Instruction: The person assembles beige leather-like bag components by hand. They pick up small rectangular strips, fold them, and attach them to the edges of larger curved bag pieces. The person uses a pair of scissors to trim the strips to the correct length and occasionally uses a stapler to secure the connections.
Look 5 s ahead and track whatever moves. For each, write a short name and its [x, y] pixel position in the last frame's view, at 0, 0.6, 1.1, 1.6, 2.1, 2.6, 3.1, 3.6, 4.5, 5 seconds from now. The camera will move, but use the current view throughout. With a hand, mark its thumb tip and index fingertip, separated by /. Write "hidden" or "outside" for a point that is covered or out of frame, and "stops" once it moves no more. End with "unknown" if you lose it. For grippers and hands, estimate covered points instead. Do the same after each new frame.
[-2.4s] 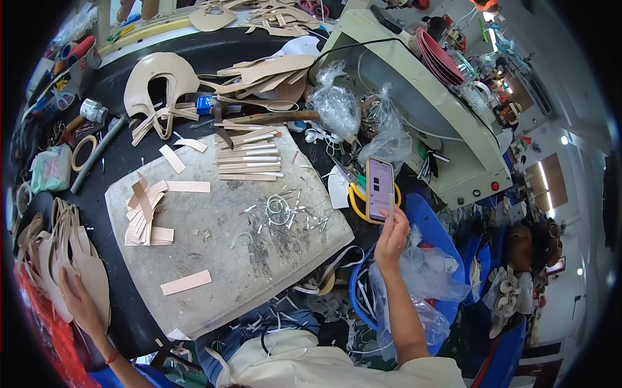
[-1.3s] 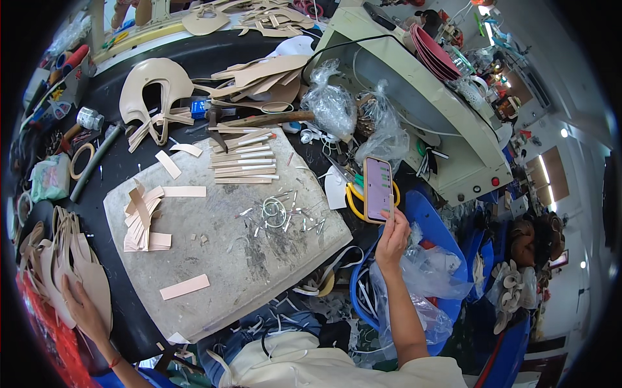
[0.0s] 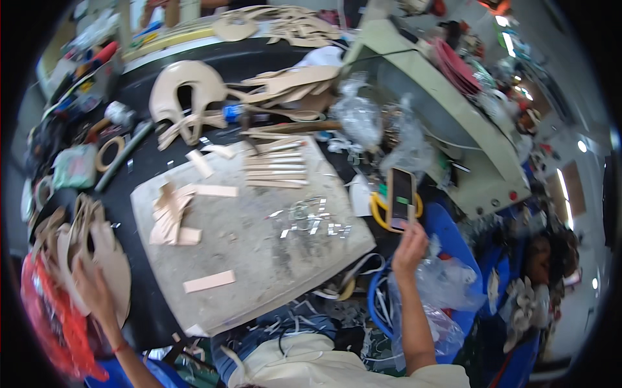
curved beige leather piece: [107, 270] [170, 345] [192, 352] [147, 381] [179, 372] [224, 357] [224, 355] [228, 359] [223, 353] [170, 324]
small beige strip: hidden hidden hidden [199, 344] [216, 329] [202, 327] [205, 329] [223, 334] [226, 317] [223, 278]
left hand: [92, 266]/[77, 255] [150, 329]/[135, 309] [173, 343]/[163, 328] [120, 375]/[111, 364] [153, 357]/[142, 342] [208, 340]/[197, 320] [205, 337]/[195, 319] [211, 341]/[208, 326] [207, 329]/[205, 320] [206, 282]/[200, 275]
right hand: [408, 232]/[410, 225] [418, 227]/[418, 221] [285, 285]/[278, 273] [216, 347]/[205, 338] [230, 333]/[217, 328] [213, 326]/[210, 321] [215, 327]/[209, 322] [220, 338]/[216, 328] [245, 303]/[238, 289] [239, 272]/[239, 257]

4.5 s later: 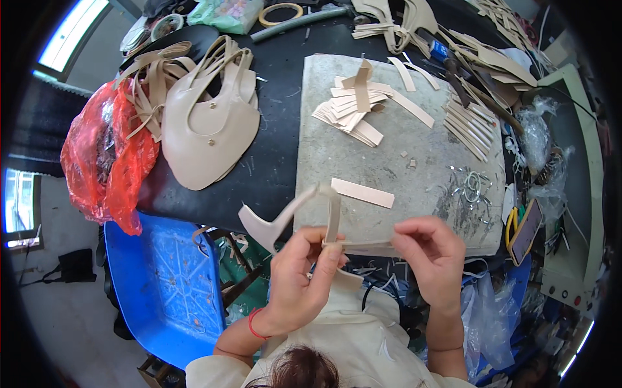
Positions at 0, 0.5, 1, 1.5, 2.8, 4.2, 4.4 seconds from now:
curved beige leather piece: [335, 283] [277, 216] [272, 219] [308, 240] [199, 173] [206, 198] [206, 198]
small beige strip: [367, 243] [372, 197] [374, 212] [348, 231] hidden [364, 244] [360, 243]
left hand: [335, 247]/[337, 235] [352, 192]/[347, 181] [351, 213]/[348, 196] [298, 236]/[294, 219] [240, 162]/[233, 136] [369, 250]/[367, 247] [359, 244]/[360, 243]
right hand: [396, 239]/[400, 221] [393, 201]/[399, 186] [387, 214]/[391, 197] [392, 236]/[408, 209] [548, 209]/[552, 207] [386, 260]/[387, 242] [396, 239]/[398, 225]

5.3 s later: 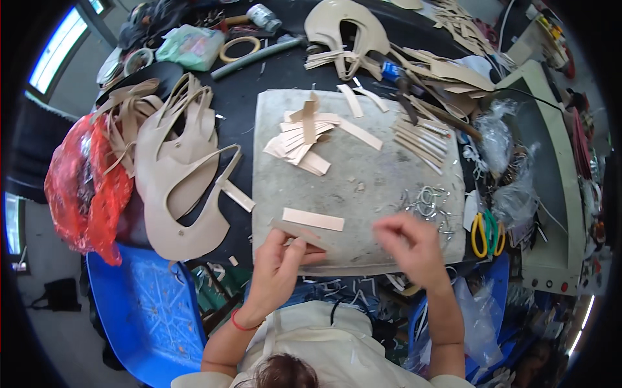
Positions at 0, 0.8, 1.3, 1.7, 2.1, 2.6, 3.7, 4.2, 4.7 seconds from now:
curved beige leather piece: [175, 233] [175, 233] [177, 229] [208, 182] [185, 196] [231, 182] [242, 182] [242, 182] [240, 191]
small beige strip: [296, 233] [306, 237] [337, 233] [222, 198] [192, 223] [255, 270] [269, 277] [281, 273] [275, 268]
left hand: [299, 239]/[311, 230] [294, 237]/[304, 227] [157, 194]/[166, 170] [202, 254]/[211, 245] [217, 276]/[214, 254] [257, 283]/[251, 257] [259, 280]/[262, 264] [262, 279]/[264, 263] [254, 269]/[258, 265]
right hand: [380, 233]/[379, 222] [334, 249]/[336, 227] [346, 247]/[339, 235] [225, 217]/[218, 218] [230, 227]/[226, 217] [275, 270]/[270, 262] [274, 280]/[270, 266] [284, 277]/[287, 261] [315, 264]/[325, 240]

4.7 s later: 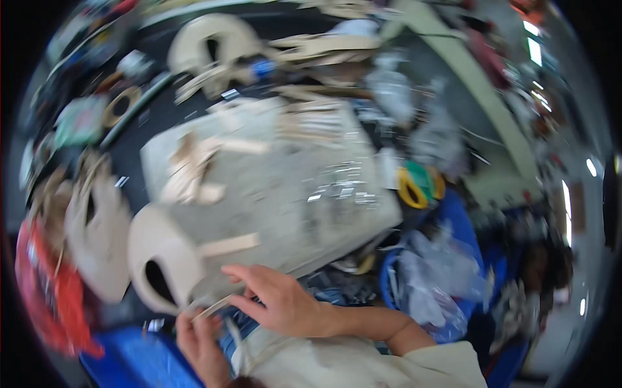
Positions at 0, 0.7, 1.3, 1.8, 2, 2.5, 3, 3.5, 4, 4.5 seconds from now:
curved beige leather piece: [163, 247] [141, 243] [147, 242] [145, 242] [146, 242] [152, 245] [157, 244] [155, 245] [140, 252] [123, 206]
small beige strip: [216, 307] hidden hidden hidden hidden hidden hidden hidden [199, 308] [184, 274]
left hand: [203, 313]/[205, 308] [171, 306]/[176, 295] [181, 310]/[182, 296] [171, 305]/[178, 294] [181, 311]/[177, 294] [187, 312]/[178, 298] [185, 308]/[182, 298] [189, 310]/[178, 297] [191, 321]/[182, 313] [177, 290]/[166, 282]
right hand: [245, 291]/[242, 266] [449, 184]/[450, 174] [447, 183]/[446, 174] [447, 184]/[447, 174] [447, 185]/[447, 175] [447, 185]/[448, 174] [447, 185]/[447, 174] [447, 183]/[448, 173] [457, 183]/[454, 171] [306, 217]/[297, 199]

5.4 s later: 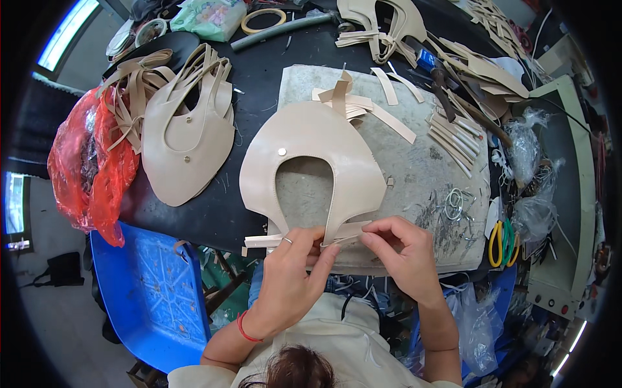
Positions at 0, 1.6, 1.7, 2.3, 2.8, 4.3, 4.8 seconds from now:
curved beige leather piece: [311, 144] outside outside outside stops
left hand: [331, 248]/[324, 232] [409, 50]/[396, 26] [407, 44]/[394, 15] [296, 156]/[303, 128] [447, 334]/[477, 320] [327, 106]/[324, 95] [337, 110]/[325, 88]
right hand: [367, 237]/[368, 230] [479, 238]/[485, 228] [488, 240]/[494, 233] [516, 257]/[523, 246] [514, 257]/[521, 245] [521, 259]/[525, 245] [520, 260]/[524, 247]

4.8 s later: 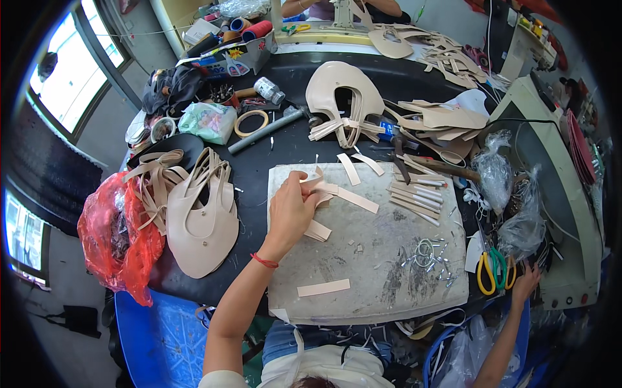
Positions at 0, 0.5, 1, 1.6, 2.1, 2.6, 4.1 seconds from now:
small tan strip: [311, 185] [312, 183] [314, 193] [322, 205] [322, 203] [326, 241] [320, 295]
left hand: [315, 196]/[304, 180] [315, 197]/[303, 182] [313, 195]/[306, 186] [313, 186]/[312, 190] [315, 187]/[318, 191] [338, 244]/[334, 238] [338, 287]/[339, 288]

